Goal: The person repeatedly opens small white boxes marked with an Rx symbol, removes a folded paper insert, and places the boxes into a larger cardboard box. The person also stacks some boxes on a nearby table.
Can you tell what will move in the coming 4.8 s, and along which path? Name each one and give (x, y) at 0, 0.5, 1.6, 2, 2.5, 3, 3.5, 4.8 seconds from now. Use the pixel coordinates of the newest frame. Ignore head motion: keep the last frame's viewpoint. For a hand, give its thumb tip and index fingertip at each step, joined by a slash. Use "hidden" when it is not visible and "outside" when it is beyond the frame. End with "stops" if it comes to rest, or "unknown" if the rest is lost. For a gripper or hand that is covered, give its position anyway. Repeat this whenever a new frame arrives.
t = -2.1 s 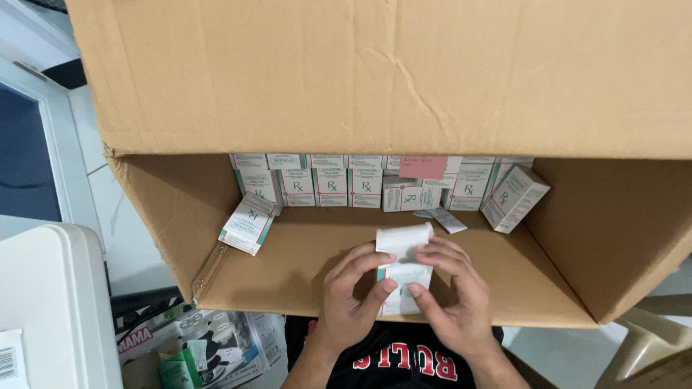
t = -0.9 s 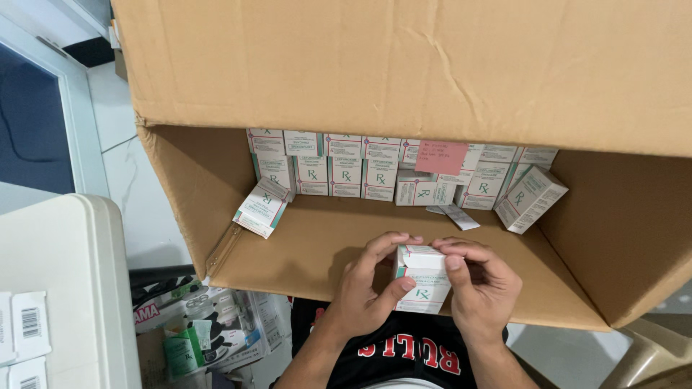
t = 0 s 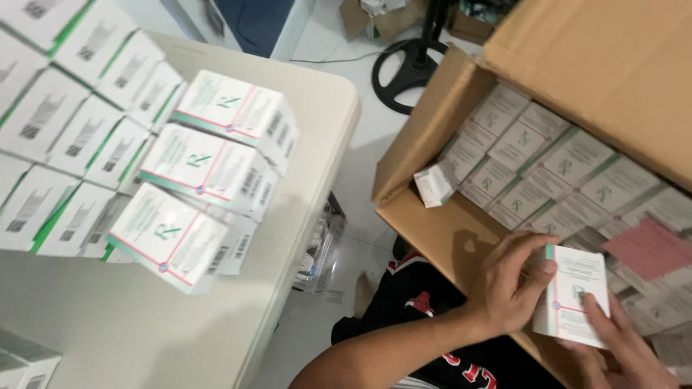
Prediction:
white Rx medicine box: (573, 294) (244, 252) (193, 85) (209, 89) (209, 89) (209, 89) hidden hidden
white Rx medicine box: (435, 185) (435, 185) (435, 185) (435, 185) (435, 185) (437, 188) (565, 258) (568, 285)
left hand: (551, 260)/(543, 236) (551, 268)/(546, 246) (559, 260)/(558, 249) (549, 257)/(550, 251) (494, 235)/(487, 215) (486, 221)/(467, 202) (563, 264)/(544, 214) (589, 313)/(631, 261)
right hand: (571, 339)/(580, 296) (309, 280)/(269, 248) (223, 136)/(223, 87) (204, 290)/(192, 239) (362, 245)/(357, 229) (448, 208)/(439, 161) (604, 301)/(635, 242) (640, 326)/(662, 288)

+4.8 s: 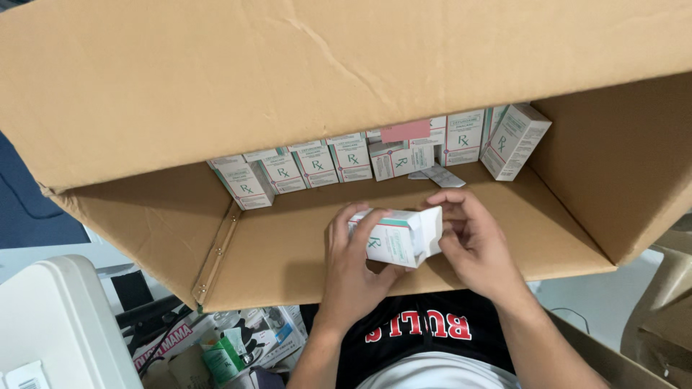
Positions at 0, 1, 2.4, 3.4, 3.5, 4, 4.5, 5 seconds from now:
white Rx medicine box: (396, 238) (383, 226) (380, 222) (375, 228) (373, 230) (380, 232) (384, 236) (396, 242)
left hand: (405, 267)/(384, 211) (403, 256)/(367, 201) (399, 251)/(358, 198) (397, 251)/(358, 206) (399, 251)/(363, 208) (406, 260)/(375, 208) (406, 272)/(379, 204) (412, 277)/(386, 208)
right hand: (445, 240)/(429, 202) (432, 246)/(429, 234) (416, 243)/(415, 225) (416, 242)/(419, 219) (417, 239)/(419, 213) (427, 235)/(417, 217) (423, 241)/(411, 225) (424, 246)/(413, 213)

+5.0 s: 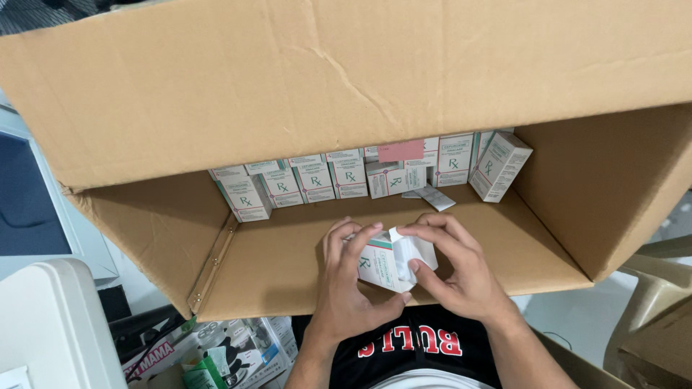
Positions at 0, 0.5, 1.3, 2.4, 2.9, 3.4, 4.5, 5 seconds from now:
white Rx medicine box: (388, 259) (379, 257) (374, 282) (347, 261) (364, 259) (367, 263) (367, 250) (383, 266)
white plastic tray with vials: hidden hidden hidden (397, 287) (442, 247) (463, 249) (403, 282) (396, 279)
left hand: (403, 294)/(378, 227) (393, 290)/(378, 229) (369, 316)/(385, 257) (352, 298)/(374, 243) (384, 289)/(356, 233) (393, 280)/(333, 268) (399, 267)/(361, 255) (407, 282)/(366, 272)
right hand: (415, 264)/(404, 232) (412, 276)/(391, 258) (389, 322)/(383, 286) (414, 295)/(397, 281) (454, 248)/(463, 216) (477, 254)/(491, 229) (439, 289)/(426, 279) (427, 304)/(403, 275)

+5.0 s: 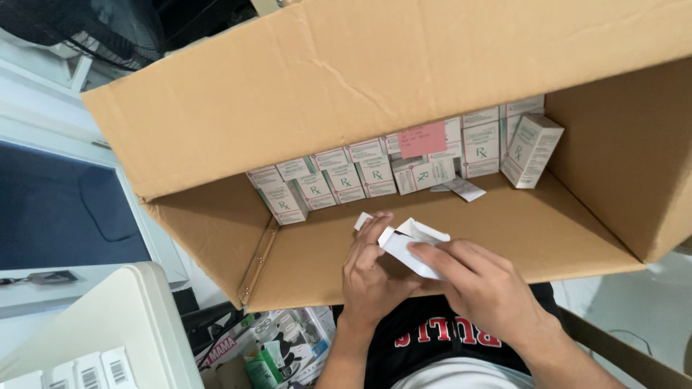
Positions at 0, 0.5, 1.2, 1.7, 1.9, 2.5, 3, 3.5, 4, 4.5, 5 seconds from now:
white Rx medicine box: (400, 240) (389, 232) (408, 246) (403, 254) (406, 259) (411, 258) (409, 262) (398, 239) (370, 237) (320, 232) (145, 363)
white plastic tray with vials: (412, 252) (387, 236) hidden hidden hidden hidden hidden hidden hidden hidden hidden
left hand: (426, 257)/(383, 245) (408, 252)/(362, 239) (397, 247)/(365, 233) (390, 251)/(381, 236) (394, 256)/(390, 242) (400, 257)/(378, 230) (399, 252)/(395, 235) (404, 273)/(367, 231) (382, 275)/(328, 223) (346, 235)/(321, 215) (317, 213)/(338, 197)
right hand: (445, 275)/(417, 246) (404, 274)/(396, 251) (430, 245)/(451, 214) (429, 254)/(421, 235) (431, 256)/(441, 231) (434, 241)/(431, 227) (429, 252)/(424, 237) (448, 244)/(433, 212) (429, 219)/(408, 177) (348, 281)/(329, 238) (206, 386)/(195, 328)

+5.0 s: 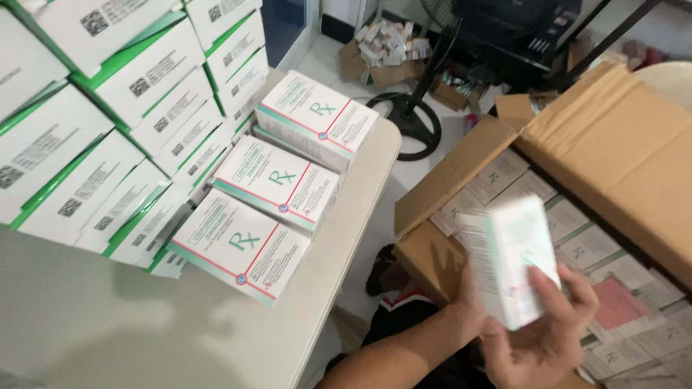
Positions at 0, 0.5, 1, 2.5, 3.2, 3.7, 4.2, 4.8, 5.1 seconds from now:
white Rx medicine box: (510, 260) (279, 198) (286, 175) hidden hidden hidden hidden hidden hidden
white Rx medicine box: hidden hidden hidden (562, 329) (578, 342) (577, 322) (574, 323) (568, 342) (568, 345)
left hand: (491, 257)/(515, 265) (499, 267)/(517, 279) (495, 264)/(508, 273) (570, 347)/(567, 292) (552, 345)/(597, 319) (570, 352)/(580, 295) (577, 359)/(575, 301) (571, 380)/(582, 321) (562, 374)/(586, 324)
right hand: (493, 312)/(535, 274) (309, 269)/(318, 228) (374, 269)/(394, 246) (585, 353)/(604, 333) (607, 373)/(603, 353) (589, 367)/(607, 352) (592, 375)/(598, 357) (577, 375)/(583, 358) (582, 366)/(586, 360)

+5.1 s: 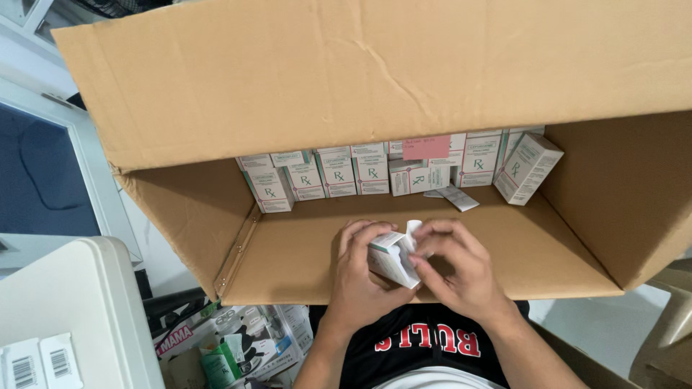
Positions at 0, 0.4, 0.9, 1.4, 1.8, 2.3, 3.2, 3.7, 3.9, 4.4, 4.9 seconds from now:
white plastic tray with vials: hidden hidden (429, 234) (426, 234) (412, 232) (413, 235) hidden hidden hidden hidden hidden
left hand: (412, 283)/(388, 229) (409, 272)/(391, 225) (411, 260)/(376, 222) (409, 263)/(368, 225) (414, 266)/(369, 222) (398, 258)/(372, 217) (407, 261)/(369, 223) (429, 281)/(375, 228) (414, 272)/(377, 224) (409, 266)/(383, 227) (412, 267)/(389, 234)
right hand: (417, 264)/(414, 256) (406, 271)/(405, 262) (444, 230)/(440, 231) (434, 238)/(436, 219) (421, 255)/(429, 226) (433, 247)/(441, 218) (413, 279)/(422, 246) (420, 277)/(444, 230) (417, 274)/(451, 216) (419, 265)/(421, 239) (421, 256)/(422, 243)

